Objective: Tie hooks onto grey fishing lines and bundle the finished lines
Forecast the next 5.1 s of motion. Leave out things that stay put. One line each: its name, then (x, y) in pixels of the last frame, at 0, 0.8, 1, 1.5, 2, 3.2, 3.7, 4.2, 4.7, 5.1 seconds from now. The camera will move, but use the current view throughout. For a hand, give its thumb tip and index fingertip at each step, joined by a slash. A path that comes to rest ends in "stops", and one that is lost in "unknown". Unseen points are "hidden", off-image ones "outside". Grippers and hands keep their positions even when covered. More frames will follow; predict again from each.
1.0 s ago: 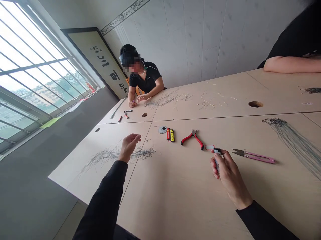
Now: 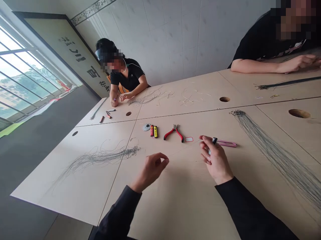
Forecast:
white lighter: (213, 145) (184, 158) (185, 154) (182, 153) (182, 142) (184, 142) (182, 143) (183, 145) stops
grey fishing line with hook: hidden (175, 157) (178, 157) (180, 155) (185, 149) (185, 151) (183, 157) stops
left hand: (167, 160)/(167, 163) (172, 149)/(174, 147) (174, 148)/(179, 156) (182, 145)/(182, 154) (185, 150)/(187, 151) (185, 150)/(184, 154) (179, 146)/(179, 150) (182, 148)/(181, 150) (179, 145)/(180, 148) (180, 146)/(180, 149)
right hand: (202, 137)/(199, 139) (179, 158)/(179, 162) (181, 154)/(182, 157) (182, 155)/(181, 157) (188, 144)/(185, 149) (188, 142)/(187, 148) (186, 145)/(185, 141) (184, 147)/(185, 150) (183, 148)/(182, 152) (181, 148)/(182, 152)

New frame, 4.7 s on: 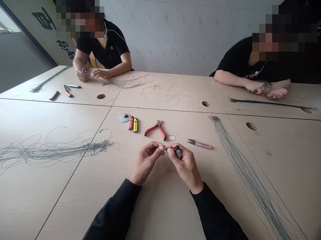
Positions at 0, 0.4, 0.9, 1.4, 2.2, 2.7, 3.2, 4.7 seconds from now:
white lighter: (179, 153) (177, 153) (179, 150) (176, 152) (172, 132) (176, 133) stops
yellow lighter: (136, 125) (136, 125) (136, 125) (136, 125) (136, 125) (136, 125) (136, 130) (181, 152)
grey fishing line with hook: (165, 160) (165, 160) (164, 161) (164, 161) (160, 158) (157, 163) (157, 169) (169, 159)
left hand: (165, 146)/(164, 149) (167, 147)/(164, 150) (163, 146)/(162, 149) (164, 146)/(163, 150) (158, 144)/(160, 148) (154, 143)/(156, 147) (153, 143)/(160, 142) (172, 150)/(170, 153)
right hand: (168, 149)/(166, 153) (167, 149)/(166, 153) (171, 147)/(171, 149) (166, 150)/(165, 150) (166, 131)/(166, 126) (164, 121)/(165, 120) (134, 129)/(138, 132) (171, 150)/(173, 158)

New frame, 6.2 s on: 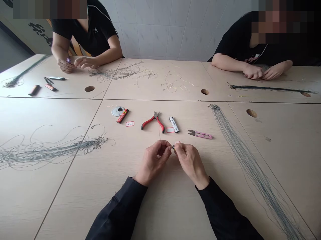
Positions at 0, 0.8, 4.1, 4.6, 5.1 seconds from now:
grey fishing line with hook: (171, 152) (170, 151) (234, 147) (228, 130) hidden
left hand: (171, 148)/(170, 149) (170, 147)/(169, 148) (215, 106)/(216, 109) (216, 113)/(216, 111) (100, 136)/(108, 128)

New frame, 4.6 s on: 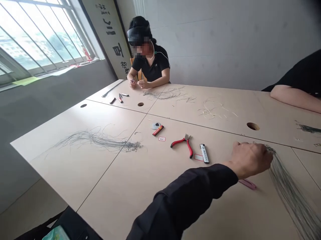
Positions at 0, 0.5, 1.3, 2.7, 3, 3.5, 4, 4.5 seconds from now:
left hand: (266, 156)/(267, 154) (141, 142)/(148, 138) (108, 134)/(112, 128) (106, 135)/(108, 129) stops

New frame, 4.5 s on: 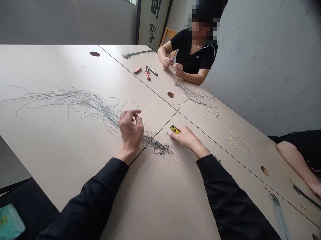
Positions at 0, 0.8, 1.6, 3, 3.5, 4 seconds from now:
yellow lighter: (175, 130) (180, 125) (245, 169) (253, 220) (252, 221) (247, 219)
grey fishing line with hook: (154, 133) (156, 132) (182, 142) (209, 180) stops
left hand: (136, 118)/(142, 113) (137, 118)/(142, 113) (140, 118)/(146, 113) (239, 210)/(232, 209) (237, 207)/(228, 206) (238, 207)/(229, 206)
right hand: (171, 133)/(175, 137) (174, 128)/(177, 131) (231, 161)/(225, 160) (245, 212)/(233, 215) (246, 212)/(231, 216) (242, 213)/(236, 221)

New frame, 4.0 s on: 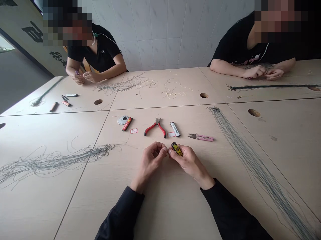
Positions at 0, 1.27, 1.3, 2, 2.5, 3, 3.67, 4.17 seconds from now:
yellow lighter: (177, 149) (174, 152) (174, 152) (187, 148) (175, 151) (173, 152) (178, 149) (178, 150)
grey fishing line with hook: (136, 148) (137, 149) (137, 150) (129, 147) (137, 150) stops
left hand: (166, 147)/(166, 151) (166, 148)/(167, 151) (167, 148)/(167, 151) (153, 141)/(155, 144) (164, 148)/(165, 150) (167, 151)/(168, 152) (164, 147)/(164, 150) (165, 148)/(166, 151)
right hand: (169, 149)/(174, 156) (174, 143)/(180, 160) (173, 144)/(180, 160) (185, 141)/(186, 154) (174, 144)/(180, 159) (173, 146)/(179, 160) (168, 148)/(167, 150) (171, 149)/(171, 153)

